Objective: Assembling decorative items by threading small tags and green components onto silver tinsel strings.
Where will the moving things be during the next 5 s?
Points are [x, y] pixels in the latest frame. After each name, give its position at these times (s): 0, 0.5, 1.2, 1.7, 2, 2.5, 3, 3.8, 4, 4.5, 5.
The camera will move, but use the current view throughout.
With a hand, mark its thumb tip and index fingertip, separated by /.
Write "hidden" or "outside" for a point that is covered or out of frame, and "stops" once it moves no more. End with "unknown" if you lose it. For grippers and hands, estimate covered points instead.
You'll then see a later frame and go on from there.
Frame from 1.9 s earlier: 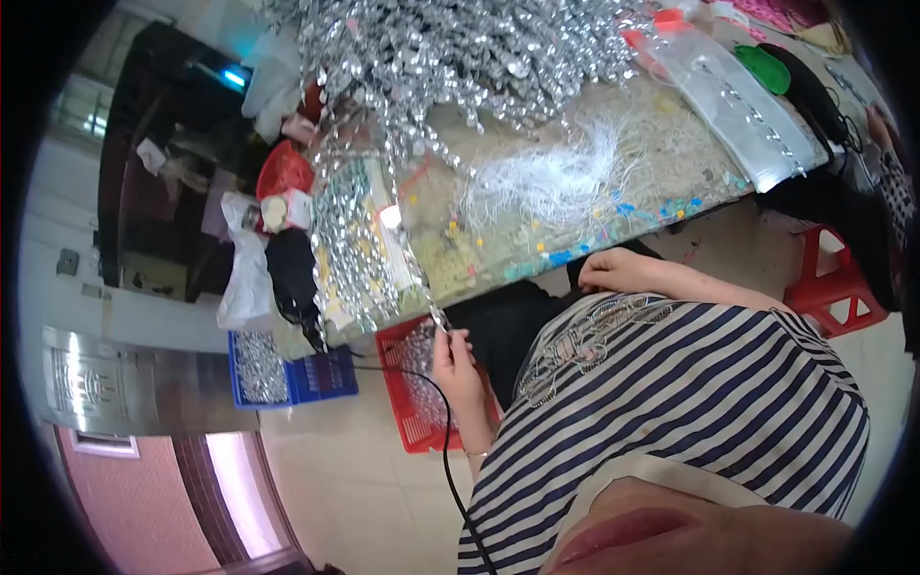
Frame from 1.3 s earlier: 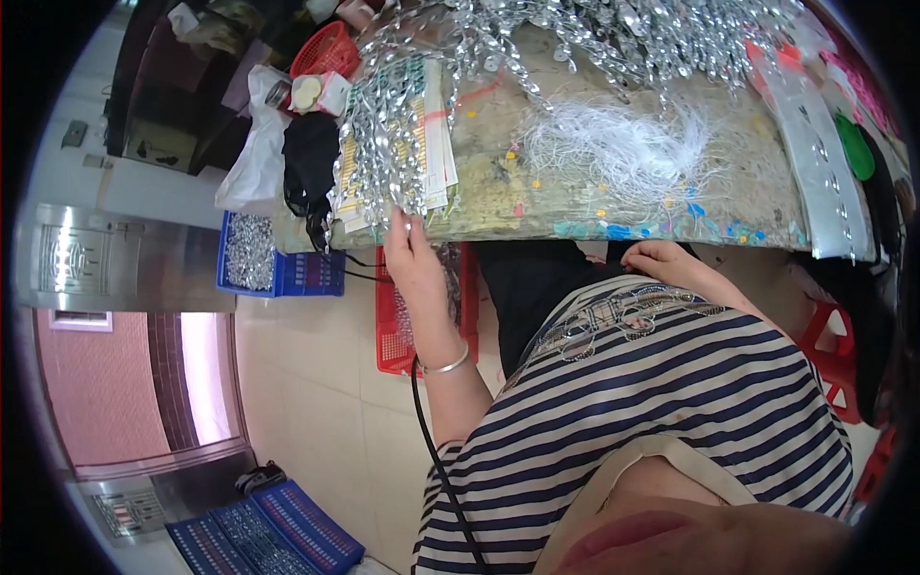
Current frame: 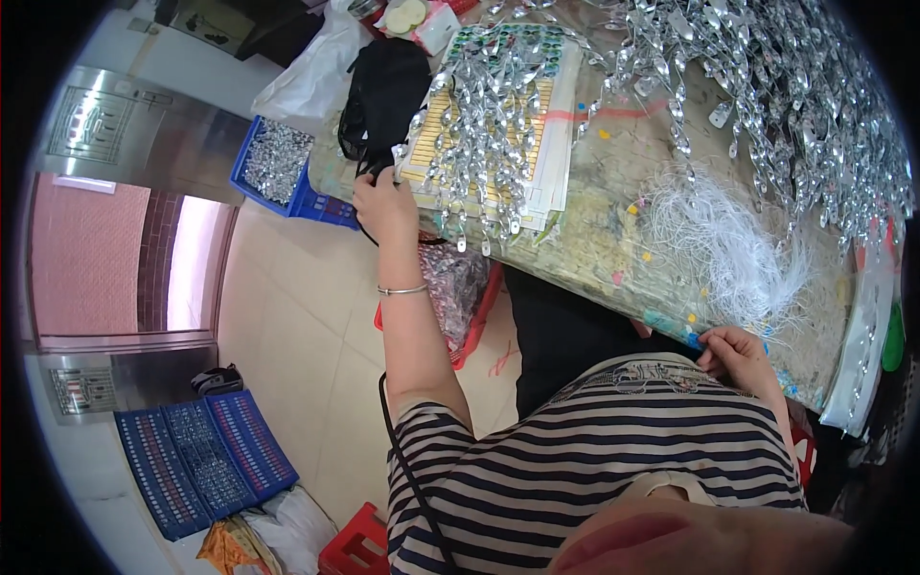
bunch of twisted silver strands: [482, 132] [482, 132] [499, 88] [491, 97] [490, 99] [487, 99] [499, 104] [483, 125] [483, 125] [476, 104] [477, 110]
left hand: [399, 185]/[385, 167] [390, 176]/[385, 177] [514, 138]/[442, 113] [461, 152]/[435, 126] [453, 138]/[434, 122] [479, 146]/[435, 119] [477, 150]/[441, 120] [419, 214]/[390, 219] [435, 185]/[396, 200] [468, 151]/[416, 135] [429, 150]/[425, 138]

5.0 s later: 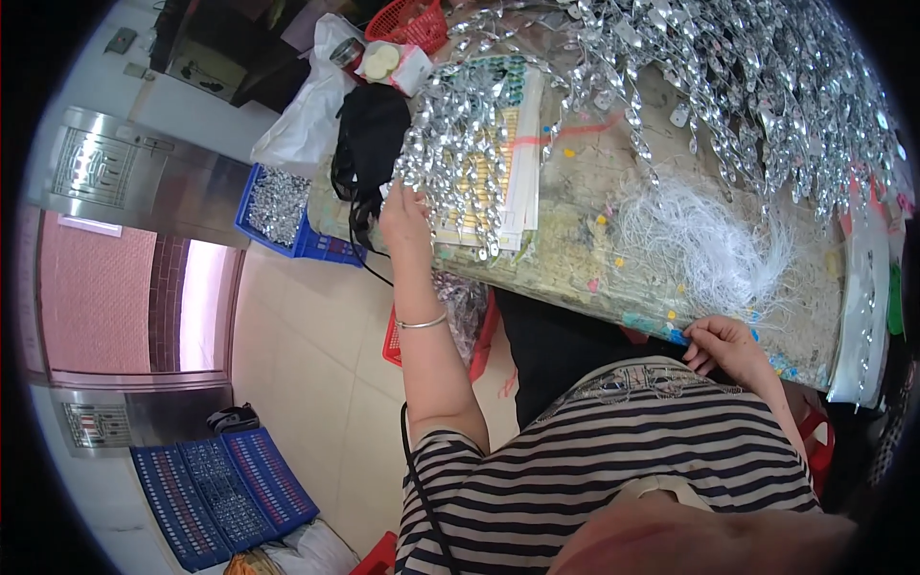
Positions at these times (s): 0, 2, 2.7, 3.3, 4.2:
left hand: [411, 191]/[408, 180] [704, 338]/[718, 313] [574, 355]/[577, 344] [558, 316]/[566, 305] [718, 317]/[740, 287]

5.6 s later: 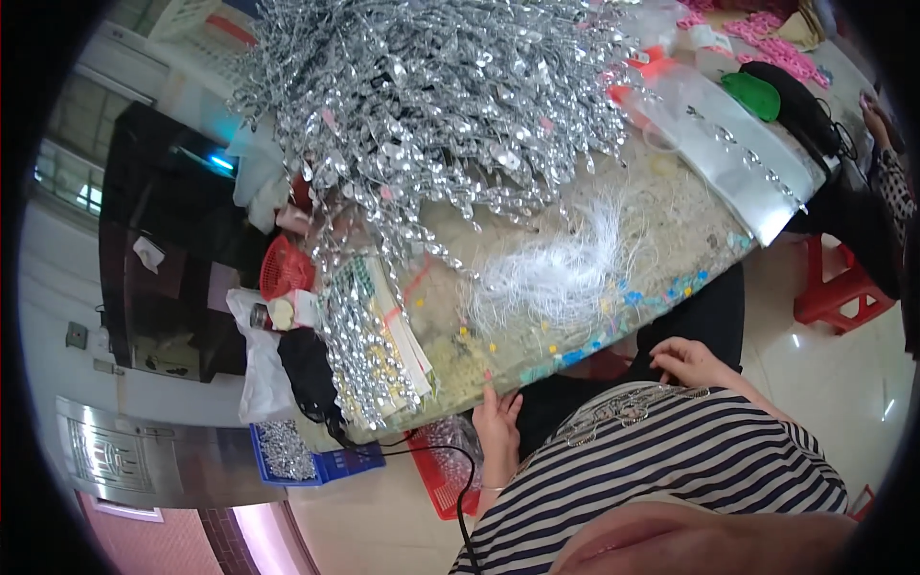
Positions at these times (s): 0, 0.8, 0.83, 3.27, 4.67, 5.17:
right hand: [658, 359]/[652, 355] [625, 356]/[620, 364] [622, 356]/[617, 364] [525, 112]/[486, 74] [546, 223]/[538, 194] [564, 225]/[544, 195]

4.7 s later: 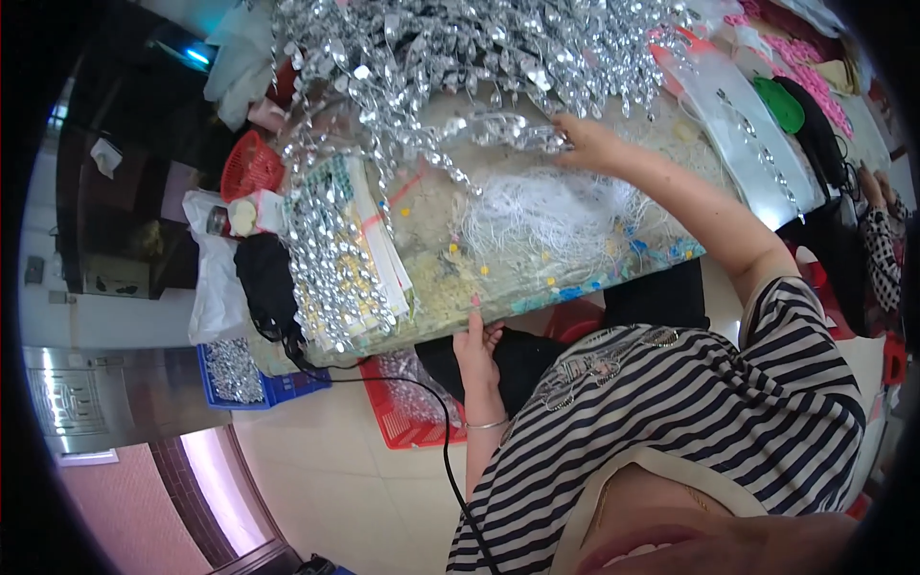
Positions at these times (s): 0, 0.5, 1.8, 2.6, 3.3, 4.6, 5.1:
small cluster of silver tinsel strands: [506, 134] [520, 134] [523, 141] [522, 137] [514, 147] stops
twisted silver strand with flat tab: hidden hidden hidden hidden [484, 294] [518, 309] [500, 321]
left hand: [473, 313]/[477, 304] [471, 313]/[475, 306] [512, 345]/[514, 339] [522, 345]/[520, 331] [482, 317]/[487, 305] [547, 310]/[540, 294] [534, 316]/[533, 315]
right hand: [557, 158]/[553, 127] [575, 164]/[562, 129] [583, 164]/[585, 155] [575, 151]/[573, 146] [556, 182]/[547, 173] [562, 294]/[557, 291] [580, 300]/[575, 293]

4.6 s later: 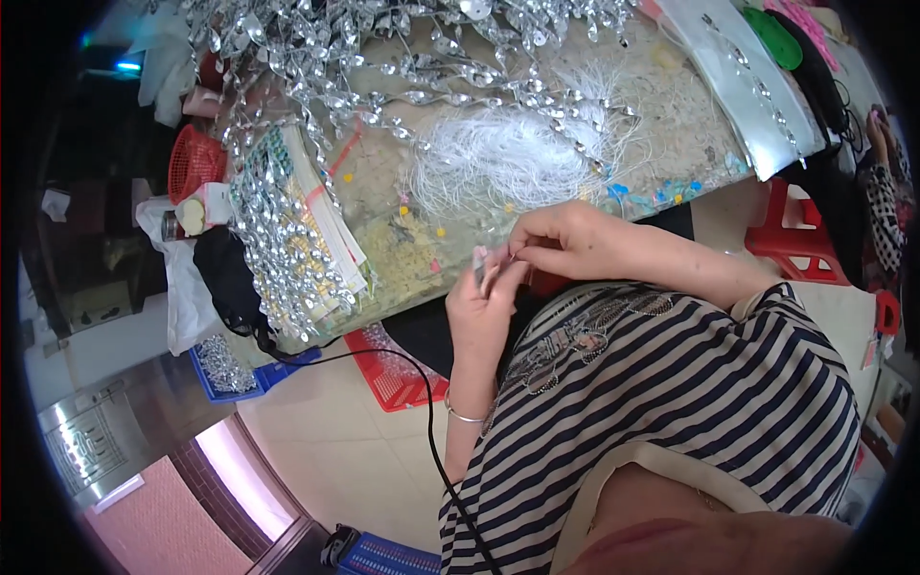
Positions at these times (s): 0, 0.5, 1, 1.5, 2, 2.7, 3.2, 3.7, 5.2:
twisted silver strand with flat tab: [482, 273] [461, 290] [461, 281] [471, 274] [466, 244] [462, 236] [454, 251] [454, 240] [474, 237]
single white string: [506, 256] [524, 263] [521, 261] [485, 250] [440, 235] [484, 220] [473, 233] [472, 221] [488, 220]
left hand: [515, 271]/[506, 252] [499, 281]/[499, 278] [506, 272]/[509, 262] [509, 269]/[514, 266] [472, 260]/[486, 244] [469, 264]/[454, 221] [459, 279]/[450, 237] [458, 271]/[450, 233] [487, 267]/[459, 221]
right hand: [530, 255]/[524, 251] [553, 260]/[546, 250] [532, 272]/[518, 253] [548, 239]/[545, 242] [478, 227]/[458, 230] [509, 205]/[502, 211] [506, 240]/[512, 239] [507, 223]/[507, 219] [495, 234]/[496, 223]

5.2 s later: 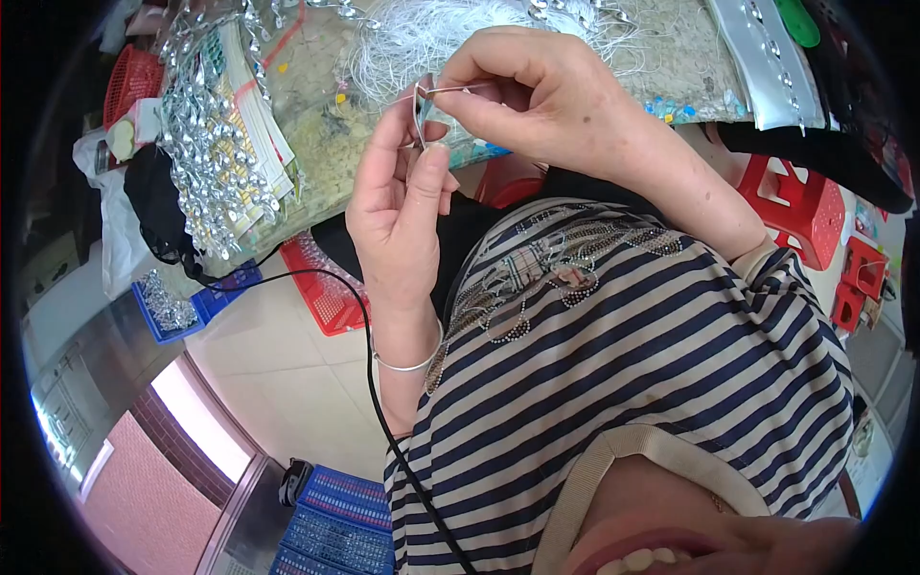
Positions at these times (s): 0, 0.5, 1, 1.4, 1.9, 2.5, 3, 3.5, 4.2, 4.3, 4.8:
twisted silver strand with flat tab: [423, 112] [429, 146] [446, 193] [459, 210] [426, 223] hidden hidden hidden hidden hidden hidden
single white string: [443, 91] [425, 115] [432, 177] [466, 191] [458, 184] [469, 145] [473, 145] [467, 160] [470, 155] [469, 157] [484, 163]
left hand: [436, 151]/[405, 93] [443, 167]/[425, 113] [451, 218]/[441, 173] [445, 199]/[443, 183] [419, 221]/[420, 209] [454, 186]/[461, 173] [457, 175]/[464, 165] [462, 175]/[471, 168] [480, 175]/[488, 166] [478, 177]/[487, 171] [497, 188]/[508, 182]
right hand: [450, 105]/[454, 94] [441, 125]/[443, 100] [440, 163]/[437, 162] [448, 180]/[444, 179] [532, 117]/[530, 116] [495, 105]/[488, 107] [497, 116]/[491, 116] [479, 155]/[467, 163] [471, 125]/[461, 137] [470, 123]/[461, 136] [476, 138]/[471, 144]

